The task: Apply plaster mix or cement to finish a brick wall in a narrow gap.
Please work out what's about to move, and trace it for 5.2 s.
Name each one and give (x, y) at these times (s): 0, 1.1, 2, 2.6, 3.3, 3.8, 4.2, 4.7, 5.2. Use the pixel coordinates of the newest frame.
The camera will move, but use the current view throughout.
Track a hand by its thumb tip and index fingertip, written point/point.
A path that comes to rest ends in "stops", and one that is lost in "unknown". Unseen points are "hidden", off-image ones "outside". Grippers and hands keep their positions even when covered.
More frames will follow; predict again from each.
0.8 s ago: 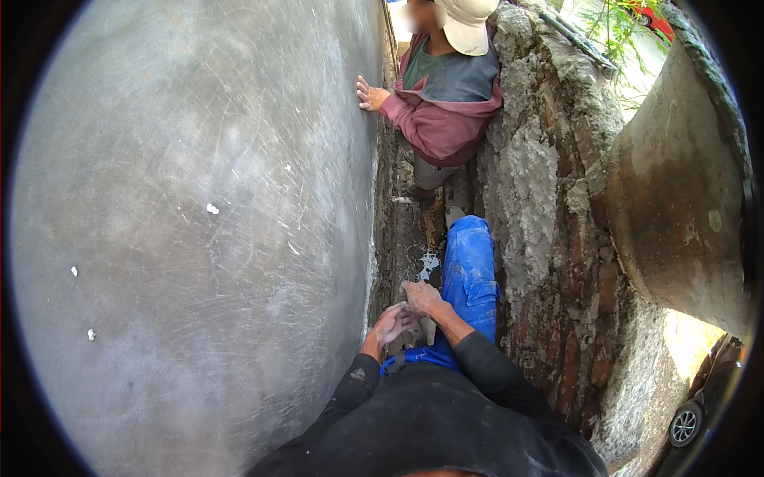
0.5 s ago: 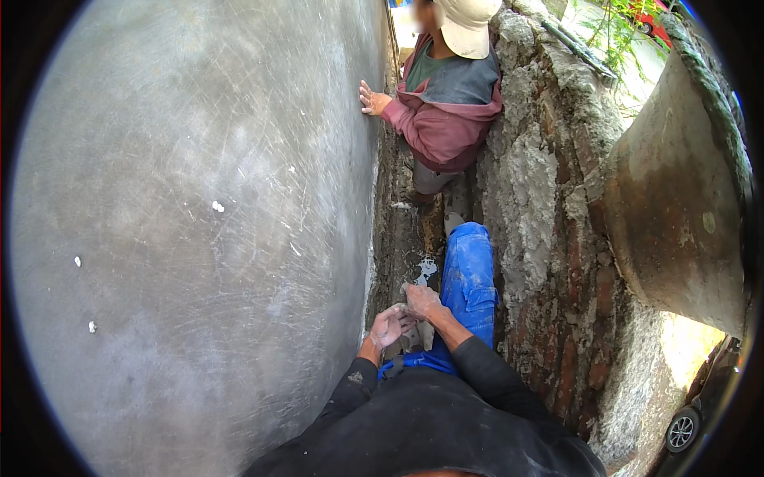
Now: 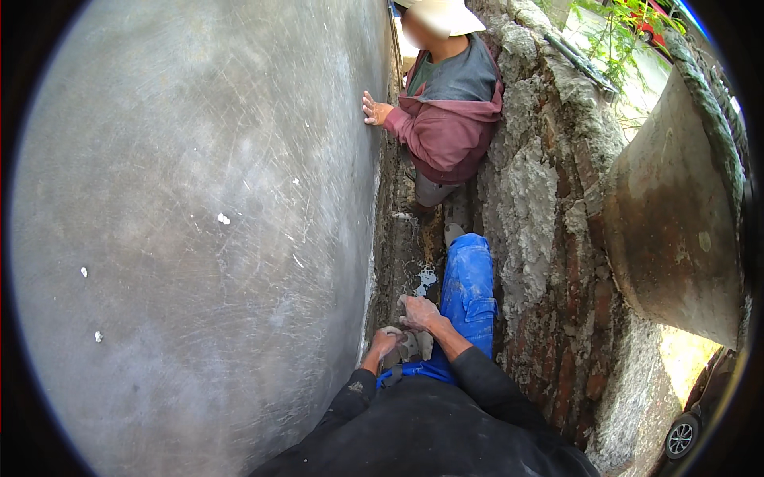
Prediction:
cement-coated bucket with wire handle: (676, 209) (676, 209) (676, 209) (676, 209) (676, 209) (676, 209) (697, 202) (684, 201) (521, 247)
left hand: (405, 333)/(405, 332) (399, 337)/(394, 336) (396, 334)/(393, 333) (396, 334)/(394, 334) (396, 307)/(399, 307) (656, 196)/(634, 131) (720, 155)/(688, 107) (624, 63)/(667, 119) (256, 236)/(362, 189)

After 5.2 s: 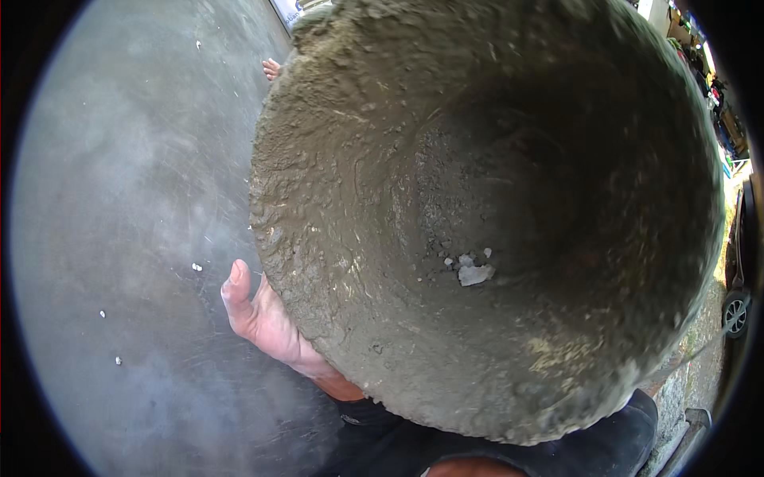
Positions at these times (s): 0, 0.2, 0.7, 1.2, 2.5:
cement-coated bucket with wire handle: (483, 215) (461, 244) (380, 199) (364, 205) (402, 260)
left hand: (211, 282)/(273, 220) (227, 276)/(297, 222) (237, 269)/(288, 222) (264, 261)/(297, 224) (335, 299)/(358, 278)
right hand: (401, 332)/(401, 319) (403, 307)/(401, 295) (441, 239)/(433, 229) (490, 181)/(463, 182) (428, 210)/(421, 202)

